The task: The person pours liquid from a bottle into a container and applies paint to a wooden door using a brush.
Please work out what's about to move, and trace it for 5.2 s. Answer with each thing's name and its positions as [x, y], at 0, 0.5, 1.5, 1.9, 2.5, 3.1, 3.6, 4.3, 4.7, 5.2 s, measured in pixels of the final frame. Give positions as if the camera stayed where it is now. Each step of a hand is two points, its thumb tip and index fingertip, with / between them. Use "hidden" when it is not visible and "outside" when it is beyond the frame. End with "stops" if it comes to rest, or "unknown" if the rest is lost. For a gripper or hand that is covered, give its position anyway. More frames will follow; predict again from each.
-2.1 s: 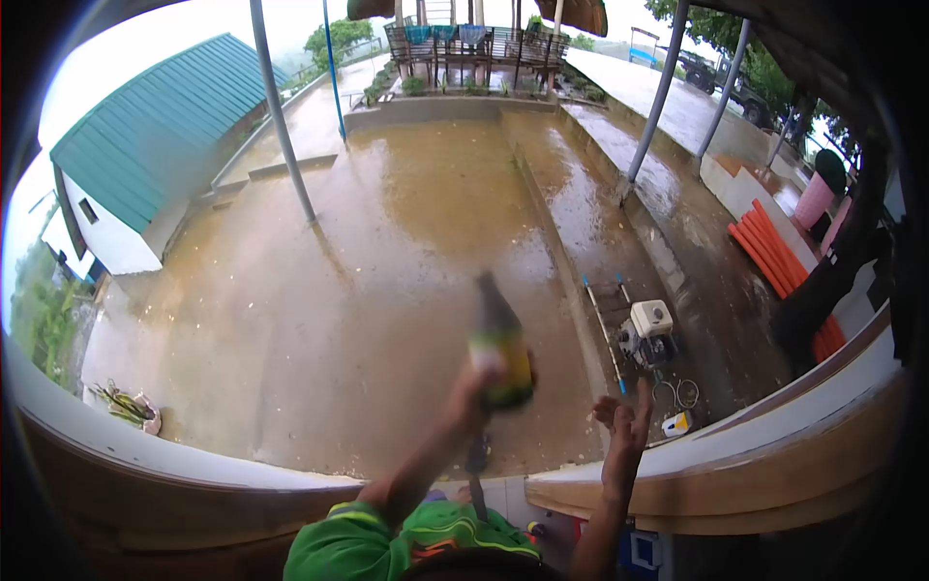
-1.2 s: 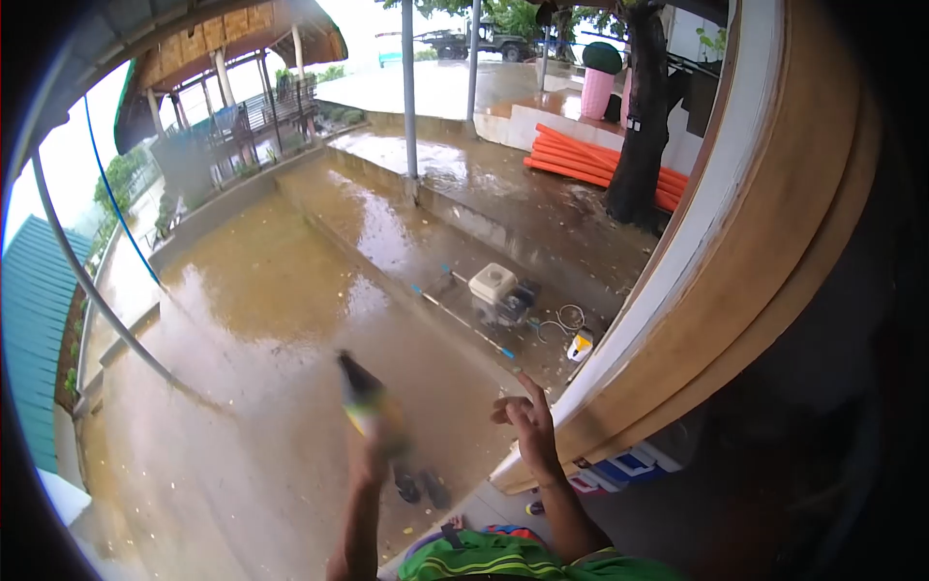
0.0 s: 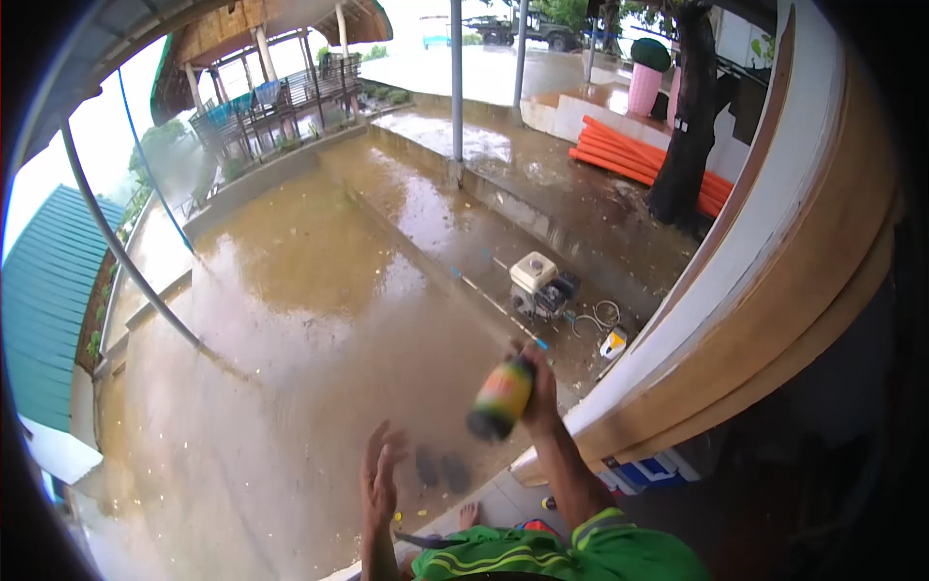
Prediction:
dark glass bottle with yellow-green label: [504, 395] [499, 473] [510, 453] [453, 498] [369, 486] [368, 480] [393, 471] [473, 445] [508, 428] [505, 394]
left hand: [387, 446]/[386, 422] [473, 469]/[514, 477] [449, 472]/[463, 464] [453, 503]/[484, 493] [378, 485]/[379, 479] [374, 481]/[380, 482] [404, 472]/[401, 472] [479, 456]/[478, 455] [495, 438]/[493, 435] [501, 399]/[504, 399]
right hand: [530, 354]/[513, 347] [506, 413]/[478, 404] [522, 387]/[514, 390] [432, 438]/[415, 443] [492, 432]/[484, 422] [522, 450]/[514, 443] [550, 462]/[543, 456] [664, 473]/[671, 463] [651, 476]/[668, 480] [634, 442]/[667, 452]

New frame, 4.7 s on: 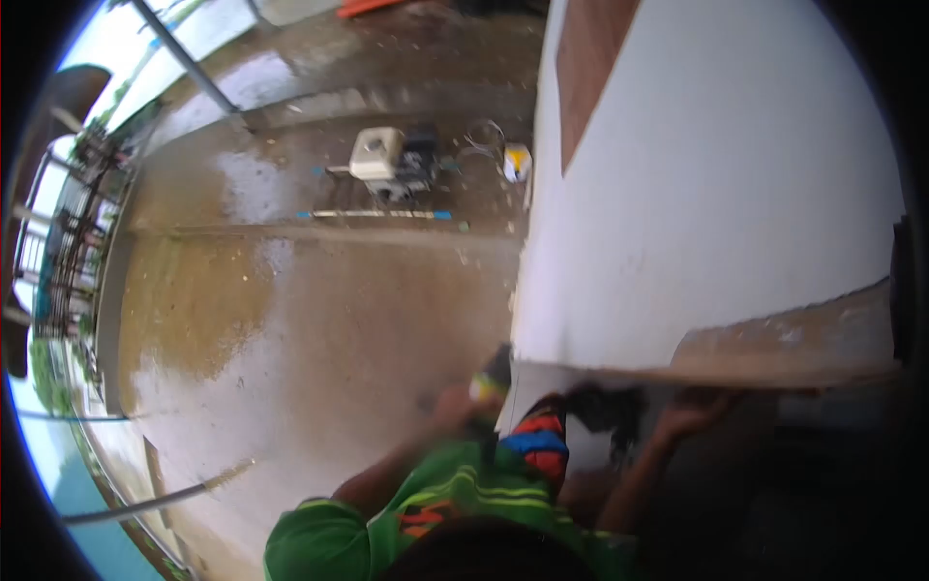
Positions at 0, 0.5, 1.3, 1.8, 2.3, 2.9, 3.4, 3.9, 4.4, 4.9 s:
dark glass bottle with yellow-green label: [491, 385] [458, 374] [445, 287] [431, 251] [408, 204] [455, 66] outside outside [518, 2] outside
left hand: [487, 412]/[481, 402] [460, 389]/[462, 375] [441, 301]/[451, 298] [433, 249]/[435, 265] [412, 205]/[418, 221] [458, 66]/[458, 77] outside outside outside/[518, 3] outside
right hand: [726, 390]/[740, 369] [715, 418]/[752, 380] [664, 349]/[722, 387] [675, 374]/[705, 384] [568, 446]/[577, 453] [511, 102]/[512, 103] outside outside stops

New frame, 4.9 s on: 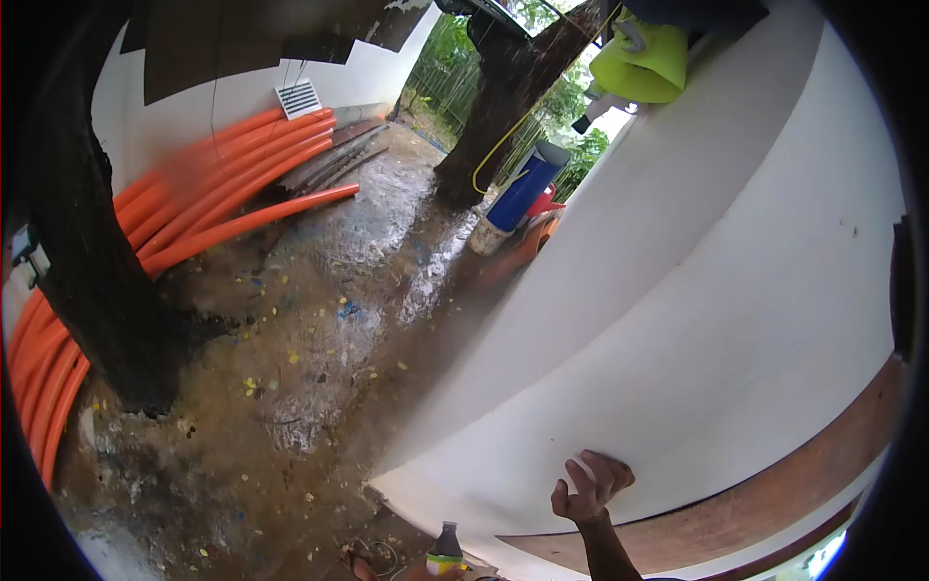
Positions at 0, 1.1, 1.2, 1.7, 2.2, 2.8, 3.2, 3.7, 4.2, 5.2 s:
dark glass bottle with yellow-green label: [444, 555] [502, 570] [523, 573] outside outside outside outside outside [692, 575] [726, 480]
left hand: [453, 566]/[453, 557] [504, 579]/[496, 558] outside/[518, 570] outside outside outside outside outside [702, 546]/[696, 544] [727, 469]/[719, 480]
right hand: [562, 480]/[571, 465] [526, 578]/[522, 573] outside outside outside outside outside outside [701, 573]/[699, 573] [732, 468]/[726, 470]

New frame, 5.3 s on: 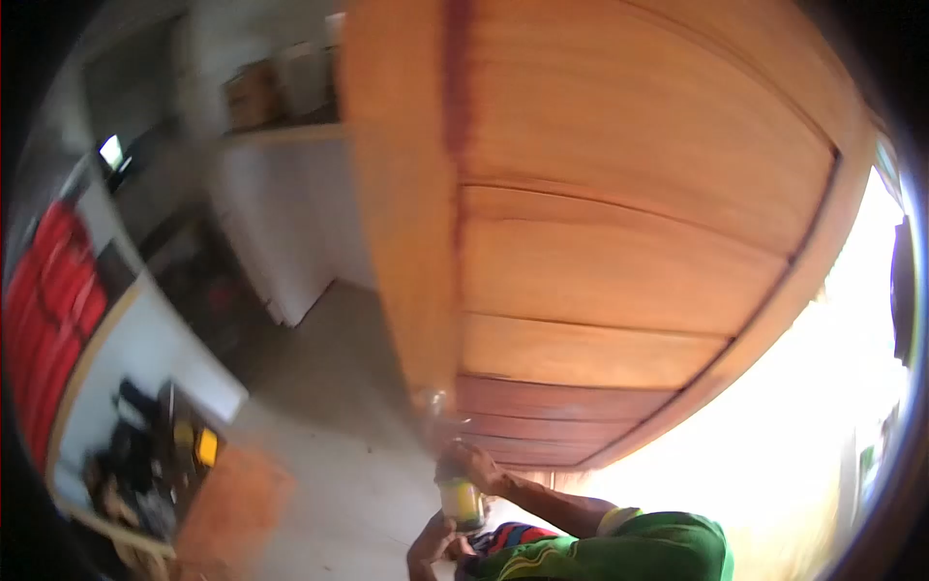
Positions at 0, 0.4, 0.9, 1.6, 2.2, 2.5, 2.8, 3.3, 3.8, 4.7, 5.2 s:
dark glass bottle with yellow-green label: [460, 497] [553, 493] [675, 532] outside outside outside outside outside outside outside outside
left hand: [447, 518]/[468, 505] [552, 518]/[551, 502] [635, 502]/[627, 513] outside outside outside outside outside outside outside outside
right hand: [447, 454]/[437, 472] [578, 453]/[565, 454] [708, 522]/[700, 516] outside outside outside outside outside outside outside outside

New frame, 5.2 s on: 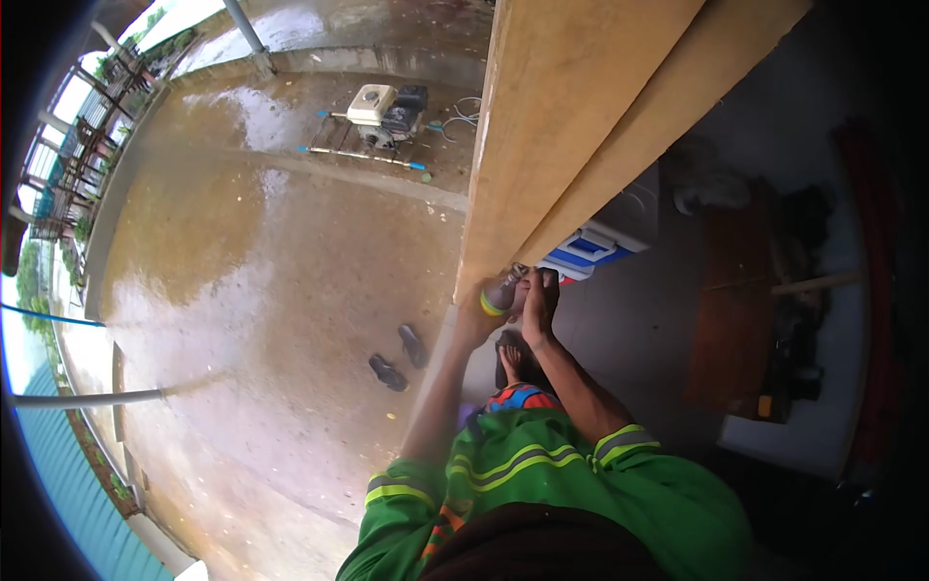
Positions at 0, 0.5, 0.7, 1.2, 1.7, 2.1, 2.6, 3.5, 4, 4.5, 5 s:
dark glass bottle with yellow-green label: [499, 293] [500, 296] [496, 311] [464, 351] [508, 400] [539, 402] [546, 409] [562, 418] [615, 325] [628, 311] [629, 337]
small bottle cap: [520, 269] [517, 278] [520, 294] [591, 263] [623, 218] [604, 213] stops
paintbrush with yellow handle: hidden hidden hidden hidden [673, 63] [673, 63] [673, 63] [683, 37] [688, 22] [702, 28] hidden
left hand: [510, 315]/[494, 279] [513, 313]/[495, 283] [508, 321]/[491, 297] [488, 358]/[455, 332] [530, 389]/[489, 390] [557, 391]/[522, 392] [563, 401]/[529, 401] [582, 406]/[549, 407] [634, 316]/[601, 310] [645, 298]/[611, 295] [633, 321]/[617, 320]
right hand: [530, 268]/[531, 272] [521, 275]/[525, 277] [532, 291]/[525, 291] [597, 262]/[589, 263] [626, 211]/[618, 216] [601, 204]/[600, 213] [633, 248]/[634, 261] [685, 58]/[690, 48] [696, 40]/[693, 34] [692, 58]/[689, 39] [664, 71]/[659, 35]

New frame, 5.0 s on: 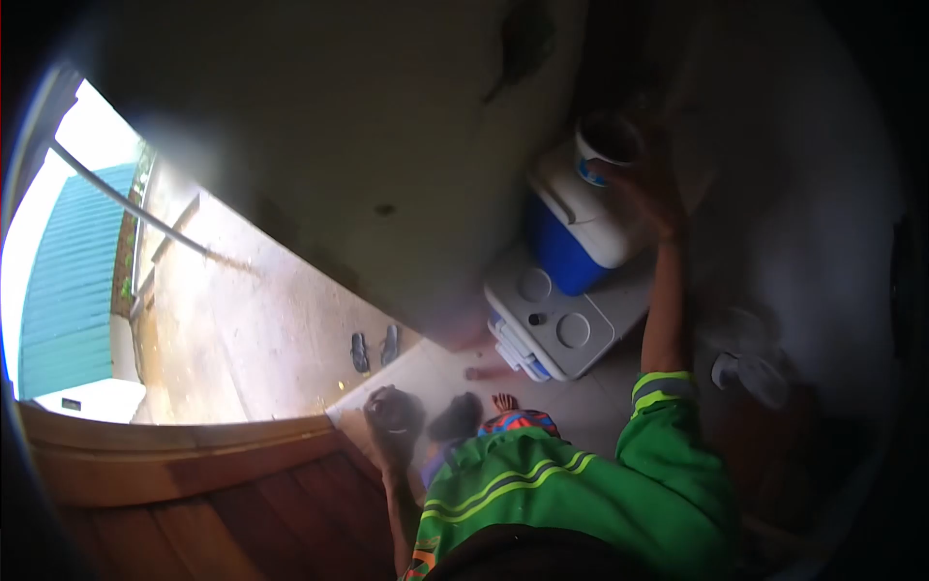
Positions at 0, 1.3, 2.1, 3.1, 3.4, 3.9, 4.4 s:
dark glass bottle with yellow-green label: [392, 414] [224, 491] [206, 468] stops
white plastic paint cup with blue label: [607, 148] [248, 459] [239, 436] stops
paintbrush with yellow handle: hidden [216, 419] [211, 394] stops
left hand: [417, 410]/[385, 390] [236, 495]/[205, 480] [211, 475]/[189, 454] stops
right hand: [591, 166]/[612, 117] [261, 487]/[220, 442] [247, 457]/[215, 413] stops

